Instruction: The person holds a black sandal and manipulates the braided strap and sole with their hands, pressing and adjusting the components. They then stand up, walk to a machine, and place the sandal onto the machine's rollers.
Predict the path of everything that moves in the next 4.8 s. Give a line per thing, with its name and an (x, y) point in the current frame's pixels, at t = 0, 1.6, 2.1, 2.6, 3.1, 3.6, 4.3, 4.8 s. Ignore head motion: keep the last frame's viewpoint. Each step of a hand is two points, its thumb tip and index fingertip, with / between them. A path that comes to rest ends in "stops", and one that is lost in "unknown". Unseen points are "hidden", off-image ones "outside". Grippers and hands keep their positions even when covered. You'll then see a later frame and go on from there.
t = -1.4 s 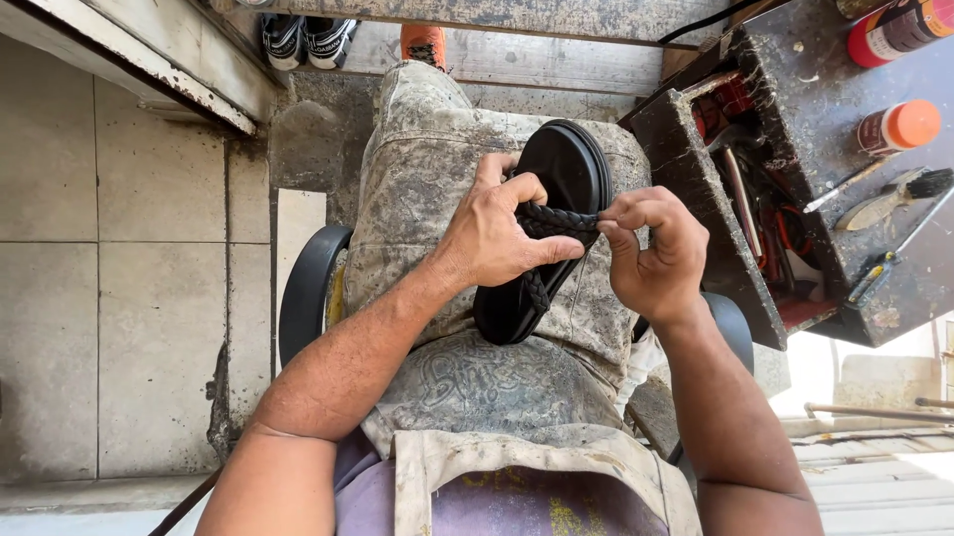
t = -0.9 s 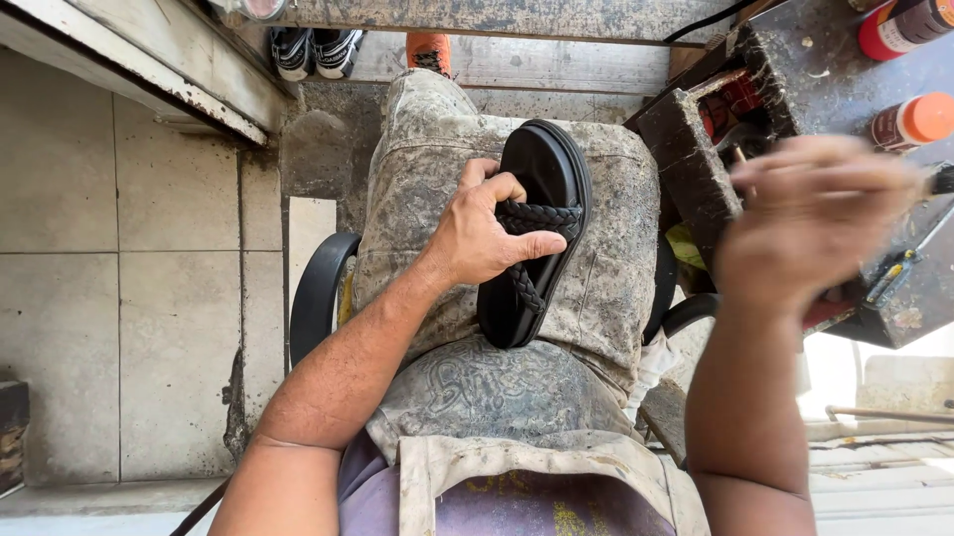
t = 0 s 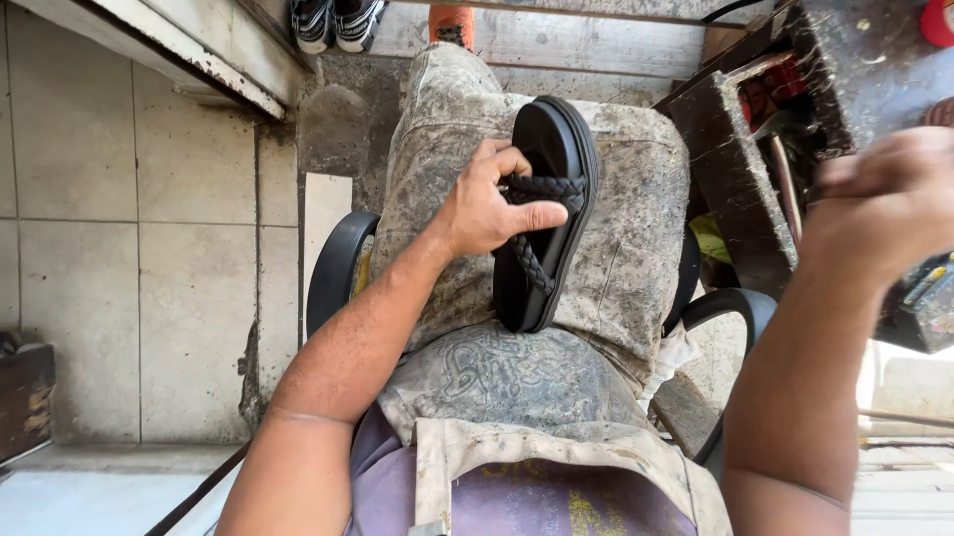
black sandal with braided straps: (544, 214) (337, 50) (254, 1) outside outside outside hidden hidden
left hand: (560, 214)/(527, 189) (341, 95)/(357, 74) (257, 43)/(247, 24) outside outside outside unknown

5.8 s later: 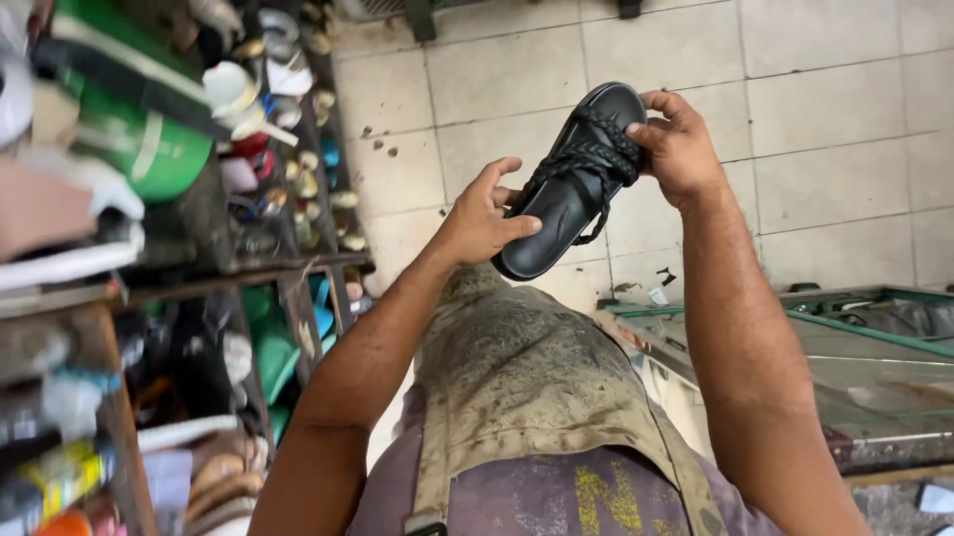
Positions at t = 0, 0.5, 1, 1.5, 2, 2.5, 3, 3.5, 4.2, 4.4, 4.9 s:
black sandal with braided straps: (574, 182) (625, 11) outside outside outside outside outside outside stops
left hand: (537, 222)/(519, 162) (601, 38)/(595, 26) outside outside outside outside outside outside outside outside outside
right hand: (630, 130)/(638, 107) (667, 33)/(665, 29) outside outside outside outside outside outside outside outside outside

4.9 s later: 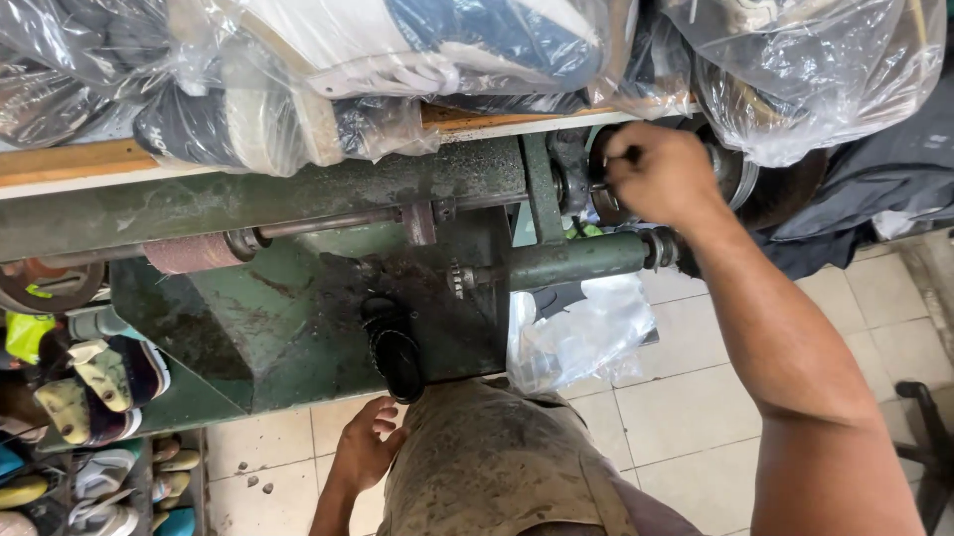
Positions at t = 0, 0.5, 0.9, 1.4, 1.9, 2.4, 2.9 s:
black rubber drive belt: (608, 167) (698, 168) (701, 172) (683, 184) (667, 208) (688, 199) (688, 199)
left hand: (405, 431)/(393, 405) (404, 431)/(395, 402) (417, 436)/(409, 407) (418, 441)/(409, 412) (410, 445)/(400, 419) (404, 442)/(394, 414) (396, 459)/(395, 418)
right hand: (622, 166)/(610, 154) (687, 214)/(702, 185) (698, 204)/(696, 169) (684, 227)/(684, 192) (671, 281)/(681, 239) (571, 304)/(607, 247) (541, 319)/(539, 263)

